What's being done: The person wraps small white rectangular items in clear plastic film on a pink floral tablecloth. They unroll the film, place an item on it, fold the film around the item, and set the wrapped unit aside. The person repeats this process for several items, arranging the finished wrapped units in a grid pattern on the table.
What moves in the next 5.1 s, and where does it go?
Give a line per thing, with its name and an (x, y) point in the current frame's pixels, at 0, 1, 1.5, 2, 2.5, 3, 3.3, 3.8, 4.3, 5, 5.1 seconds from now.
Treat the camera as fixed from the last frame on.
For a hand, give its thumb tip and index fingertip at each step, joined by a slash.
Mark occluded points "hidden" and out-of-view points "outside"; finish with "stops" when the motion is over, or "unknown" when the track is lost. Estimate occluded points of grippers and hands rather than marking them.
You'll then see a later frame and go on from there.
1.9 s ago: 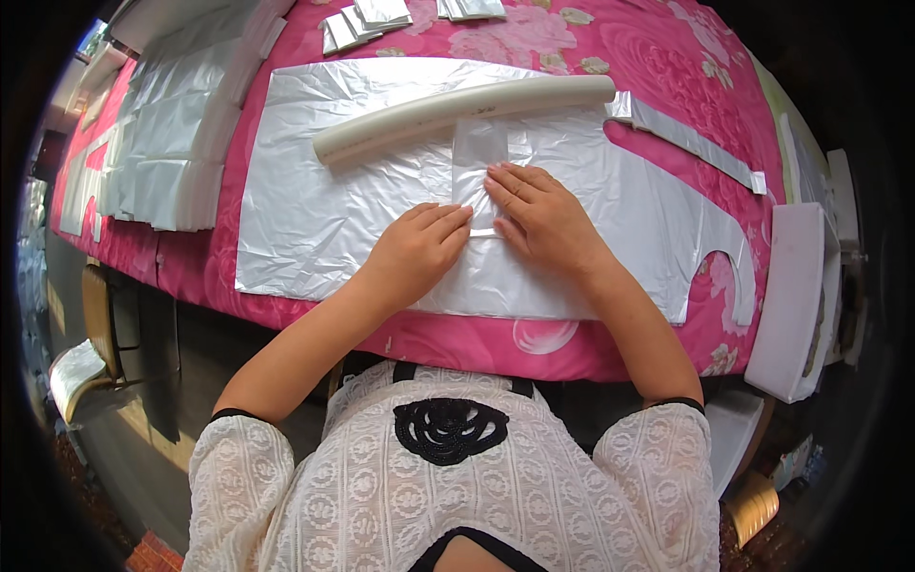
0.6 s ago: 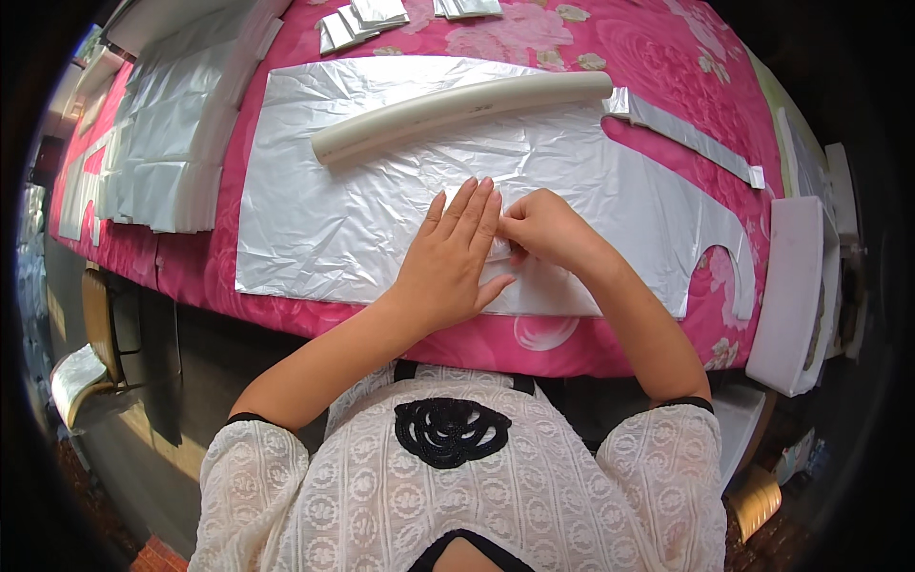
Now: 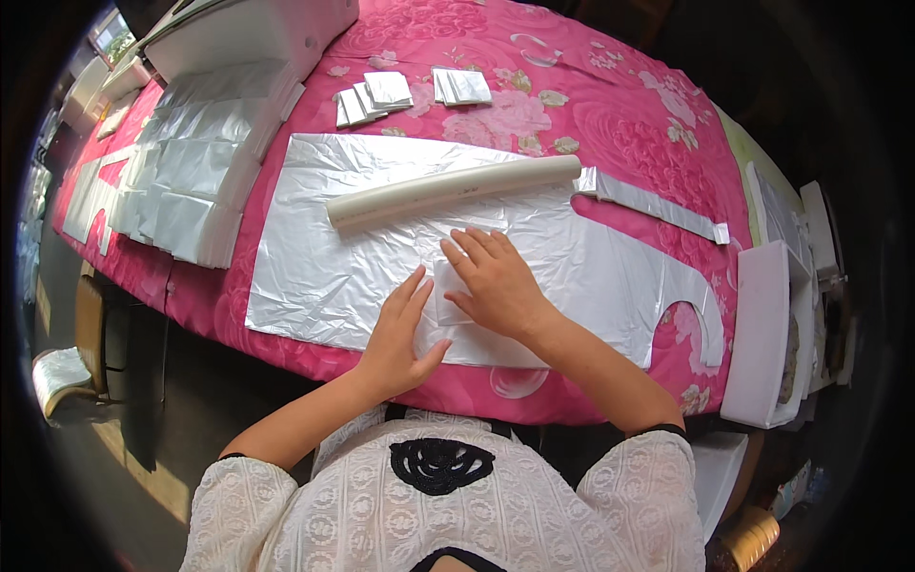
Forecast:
white plastic pipe: (453, 186) (453, 186) (453, 186) (473, 287) (515, 296) (530, 307) (533, 307) (519, 304) (515, 307) (539, 311) (540, 311)
folded translucent plastic apron: (457, 296) (482, 82) (474, 83) stops
thin translucent plastic apron: (407, 250) (407, 250) (407, 250) (407, 250) (532, 279) (575, 290) (500, 296) (473, 278) (435, 257) (443, 249) (446, 251)
left hand: (446, 342)/(433, 283) (355, 357)/(353, 335) (341, 345)/(341, 324) (484, 322)/(468, 248) (508, 313)/(520, 260) (549, 330)/(548, 279) (435, 287)/(435, 291) (455, 323)/(449, 298) (322, 229)/(319, 229) (493, 299)/(514, 259) (517, 314)/(530, 267)
right hand: (452, 292)/(449, 243) (495, 88)/(501, 90) (486, 165)/(487, 140) (491, 311)/(495, 285) (703, 306)/(709, 295) (618, 311)/(627, 307) (480, 402)/(500, 384) (506, 400)/(531, 403) (501, 395)/(521, 400) (529, 403)/(546, 402) (534, 392)/(548, 399)

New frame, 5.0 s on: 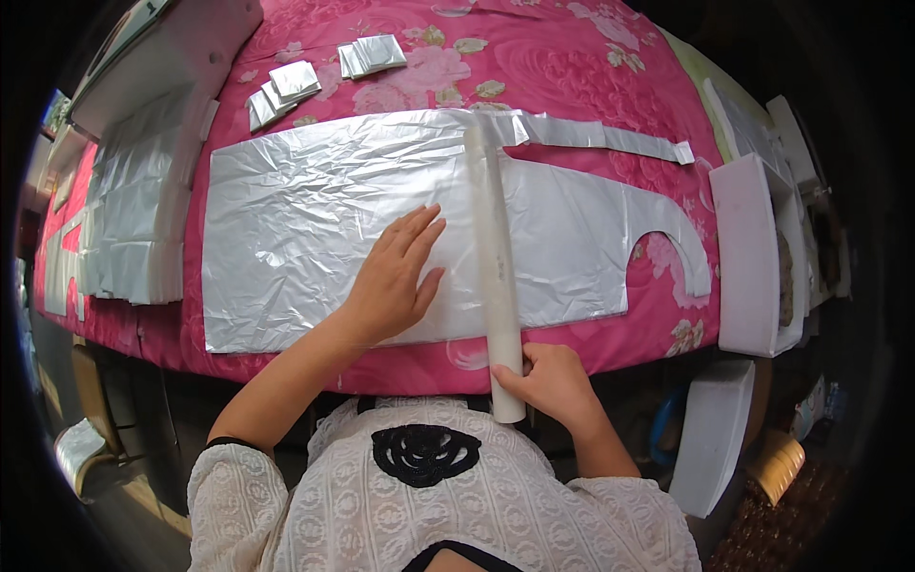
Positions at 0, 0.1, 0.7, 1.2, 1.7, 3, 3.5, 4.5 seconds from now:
white plastic pipe: (493, 272) (494, 271) (487, 273) (487, 273) (487, 273) (324, 282) (267, 275) (239, 262)
thin translucent plastic apron: (372, 229) (375, 230) (378, 225) (369, 223) (356, 221) (295, 247) (258, 226) (199, 205)
left hand: (434, 270)/(445, 222) (466, 280)/(468, 227) unknown
right hand: (498, 372)/(520, 367) (501, 360)/(521, 364) (540, 105)/(535, 117) (554, 180)/(558, 204) (496, 2)/(502, 6) (268, 399)/(243, 370) (207, 289)/(195, 275) (197, 323)/(214, 303)

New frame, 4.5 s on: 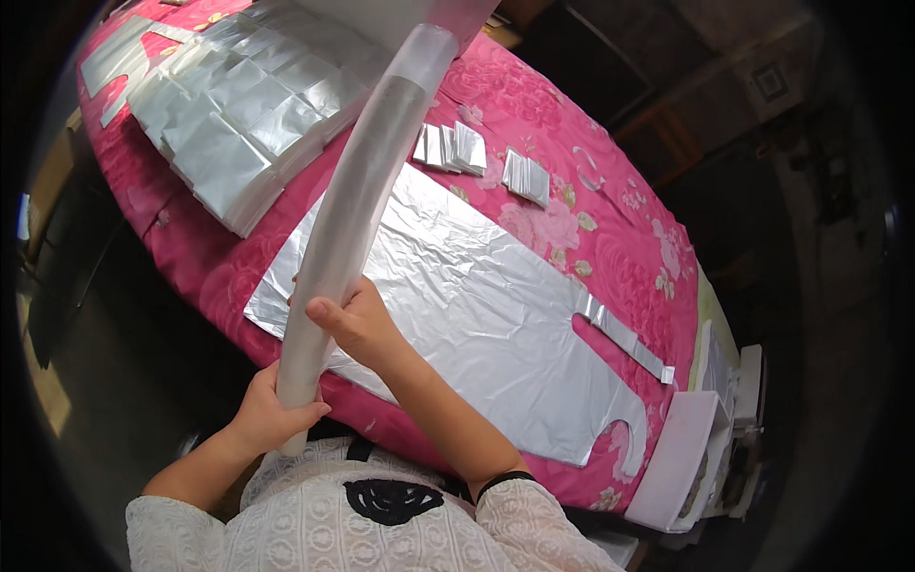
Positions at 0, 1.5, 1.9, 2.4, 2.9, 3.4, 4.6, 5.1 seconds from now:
white plastic pipe: (332, 257) (371, 353) (351, 384) (345, 391) (399, 397) (449, 365) (483, 301) (498, 271)
thin translucent plastic apron: (355, 186) (421, 322) (410, 358) (434, 346) (468, 338) (477, 333) (461, 353) (465, 359)
left hand: (325, 411)/(319, 375) (355, 395)/(350, 406) (323, 450)/(319, 430) (315, 457)/(315, 435) (355, 405)/(375, 373) (407, 452)/(442, 403) (416, 470)/(450, 422) (401, 452)/(422, 443)
right hand: (310, 307)/(300, 283) (384, 400)/(381, 380) (502, 294)/(495, 288) (514, 287)/(509, 291) (556, 285)/(552, 286) (535, 270)/(531, 270) (509, 320)/(502, 291) (473, 406)/(458, 380)

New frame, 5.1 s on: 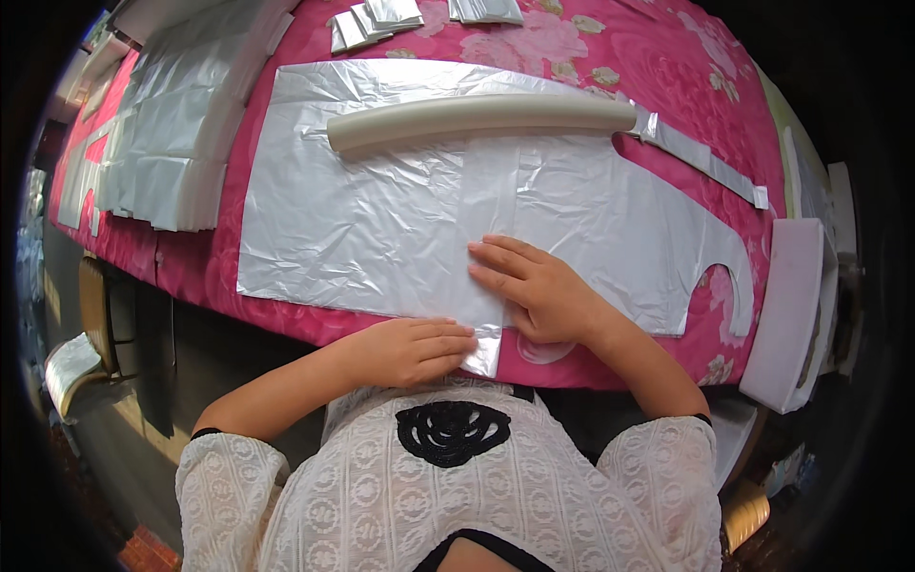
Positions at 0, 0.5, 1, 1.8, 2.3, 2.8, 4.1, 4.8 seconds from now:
thin translucent plastic apron: (485, 236) (481, 259) (496, 184) (494, 192) (482, 236) (484, 218) (473, 253) (355, 332)
left hand: (445, 370)/(463, 354) (452, 292)/(476, 246) (482, 289)/(489, 222) (464, 255)/(465, 246) (462, 270)/(463, 232) (462, 225)/(445, 165) (362, 388)/(370, 387) (354, 367)/(349, 373)
right hand: (516, 291)/(482, 266) (510, 271)/(495, 253) (508, 224)/(513, 225) (530, 219)/(505, 196) (517, 253)/(512, 249) (509, 228)/(515, 240) (431, 260)/(446, 195) (359, 342)/(342, 284)

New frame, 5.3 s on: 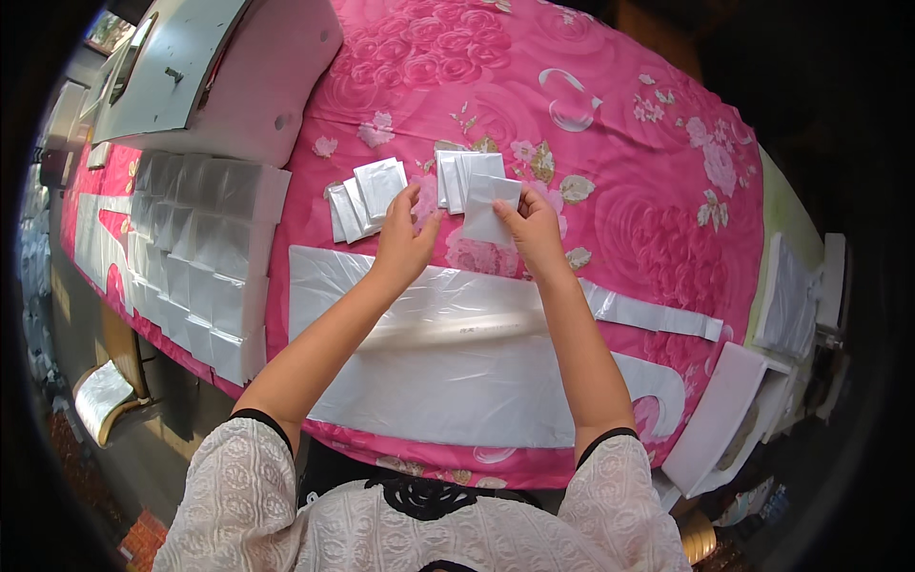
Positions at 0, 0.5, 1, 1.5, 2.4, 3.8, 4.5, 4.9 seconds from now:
stack of folded plastic aprons: (466, 176) (495, 181) (490, 232) (324, 416) (165, 350) (168, 273) (161, 273) (161, 273)
stack of folded plastic aprons: (367, 200) (367, 200) (367, 200) (367, 200) (367, 200) (367, 199) (374, 213) (331, 222)
left hand: (437, 221)/(416, 189) (480, 190)/(469, 170) (487, 247)/(481, 221) (318, 401)/(326, 379) (162, 350)/(168, 333) (166, 272)/(156, 244) (184, 317)/(174, 276) (206, 330)/(196, 282)
right hand: (494, 205)/(495, 194) (493, 192)/(531, 156) (483, 250)/(500, 213) (321, 438)/(342, 399) (167, 364)/(179, 354) (356, 233)/(387, 218) (371, 225)/(411, 206) (328, 239)/(344, 226)

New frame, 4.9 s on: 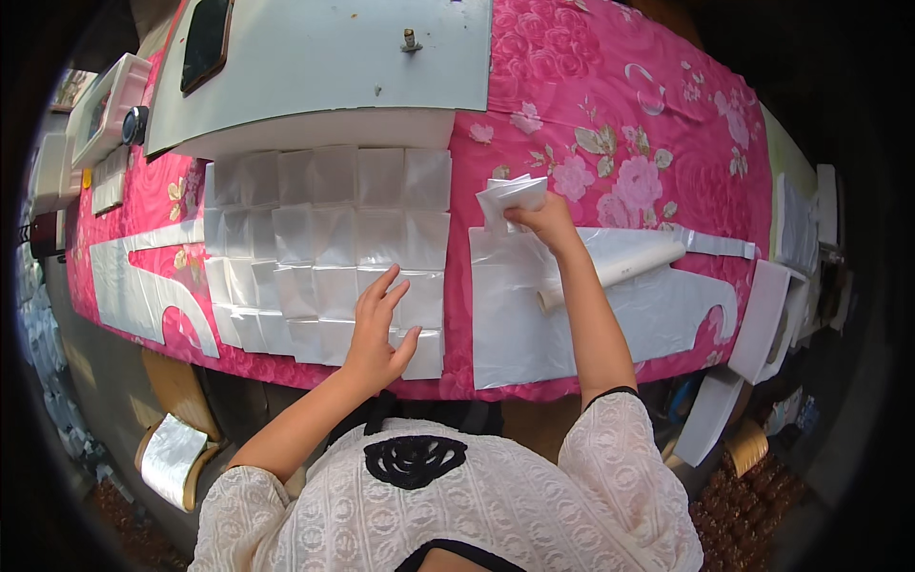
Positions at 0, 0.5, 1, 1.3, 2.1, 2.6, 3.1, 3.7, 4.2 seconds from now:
stack of folded plastic aprons: (512, 202) (413, 370) (354, 419) (327, 363) (331, 331) (336, 329) (322, 332) stops
left hand: (417, 332)/(408, 283) (412, 365)/(419, 348) (338, 416)/(354, 397) (312, 368)/(303, 348) (312, 335)/(290, 309) (320, 335)/(296, 309) (276, 319)/(265, 294) (300, 285)/(291, 268) (252, 296)/(241, 277)
right hand: (507, 218)/(512, 204) (414, 407)/(430, 359) (345, 421)/(348, 374) (330, 401)/(333, 386) (334, 371)/(330, 364) (330, 367)/(325, 355) (342, 389)/(341, 379) (321, 313)/(312, 287) (278, 315)/(269, 290)

